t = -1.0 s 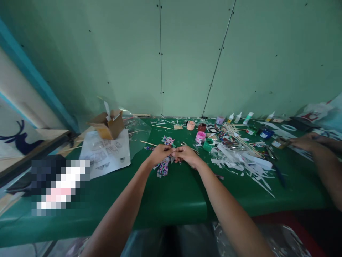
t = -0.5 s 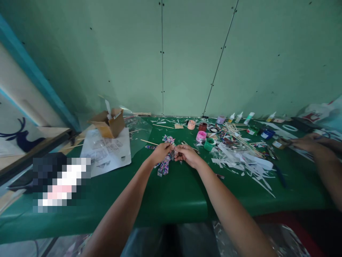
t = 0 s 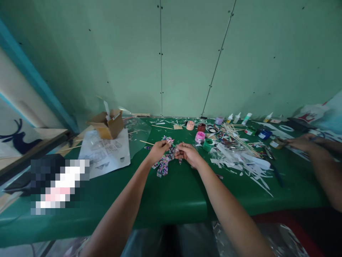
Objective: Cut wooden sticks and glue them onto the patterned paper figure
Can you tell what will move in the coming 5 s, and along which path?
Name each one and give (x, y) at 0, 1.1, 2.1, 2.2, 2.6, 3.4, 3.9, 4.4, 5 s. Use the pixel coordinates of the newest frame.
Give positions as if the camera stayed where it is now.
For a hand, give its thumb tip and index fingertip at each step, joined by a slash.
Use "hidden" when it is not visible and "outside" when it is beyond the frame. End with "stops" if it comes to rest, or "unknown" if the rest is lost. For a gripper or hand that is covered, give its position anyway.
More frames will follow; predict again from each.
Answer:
thin wooden stick: (163, 146) (163, 152) (164, 152) (164, 153) (162, 152) (161, 152) (158, 151) (158, 151) (193, 150)
small clear plastic bag: (176, 150) (174, 151) (175, 152) (175, 152) (175, 152) (173, 152) (188, 131) (193, 132) (209, 92)
left hand: (172, 143)/(167, 150) (172, 150)/(170, 155) (175, 151)/(170, 157) (175, 151)/(169, 156) (171, 149)/(170, 153) (170, 147)/(169, 150) (169, 142)/(169, 147) (170, 143)/(170, 147) (204, 142)/(208, 142)
right hand: (177, 146)/(178, 148) (177, 149)/(176, 150) (176, 153)/(177, 155) (176, 153)/(177, 155) (177, 152)/(179, 155) (174, 150)/(174, 155) (190, 130)/(188, 130) (193, 131)/(194, 130) (211, 90)/(206, 93)

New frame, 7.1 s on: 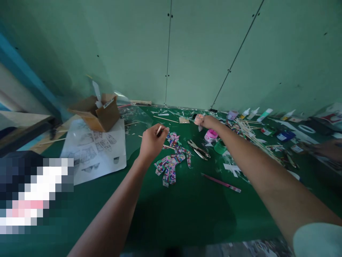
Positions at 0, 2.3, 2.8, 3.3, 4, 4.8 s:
thin wooden stick: (155, 138) (156, 142) (156, 143) (158, 143) (158, 151) (164, 152)
small clear plastic bag: (200, 128) hidden hidden hidden (180, 141) (180, 145)
left hand: (168, 129)/(166, 136) (168, 133)/(167, 139) (168, 134)/(168, 139) (169, 136)/(168, 140) (180, 142)/(178, 136) (178, 146)/(180, 143)

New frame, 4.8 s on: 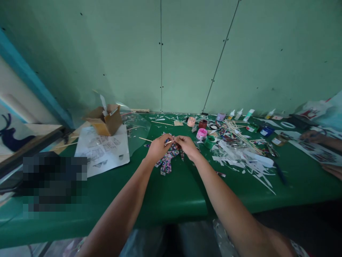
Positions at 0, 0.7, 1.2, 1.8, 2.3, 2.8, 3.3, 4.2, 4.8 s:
thin wooden stick: (160, 148) (160, 148) (160, 145) (160, 147) (160, 145) (159, 144) (156, 143) (161, 162) (156, 170)
small clear plastic bag: (174, 141) (174, 141) (173, 140) (173, 140) (195, 128) (194, 129) hidden hidden hidden
left hand: (172, 142)/(173, 140) (170, 143)/(172, 141) (171, 140)/(172, 139) (171, 142)/(172, 140) (170, 139)/(170, 139) (169, 139)/(170, 139) (167, 138)/(168, 138) (174, 157)/(179, 153) (172, 170)/(173, 163)
right hand: (174, 137)/(174, 143) (173, 138)/(175, 145) (175, 137)/(172, 139) (175, 136)/(174, 140) (200, 124)/(199, 124) (196, 126)/(197, 125) (177, 128)/(176, 129) (180, 153)/(177, 152) (175, 166)/(175, 168)

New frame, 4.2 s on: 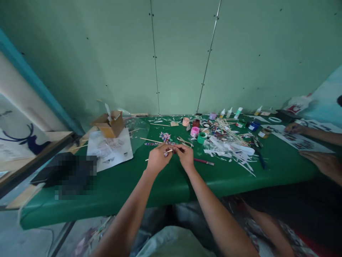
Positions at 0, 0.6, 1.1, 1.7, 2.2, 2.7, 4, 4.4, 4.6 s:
thin wooden stick: (159, 155) (155, 161) (160, 168) (156, 191) (157, 194) (157, 187) (156, 163) stops
left hand: (170, 151)/(173, 148) (168, 160)/(169, 156) (170, 167)/(173, 167) (173, 196)/(179, 197) (172, 198)/(180, 200) (173, 186)/(180, 179) (169, 160)/(172, 158) stops
right hand: (174, 147)/(172, 147) (170, 157)/(171, 159) (177, 166)/(177, 169) (184, 197)/(182, 201) (183, 198)/(182, 203) (184, 182)/(183, 185) (175, 157)/(175, 161) stops

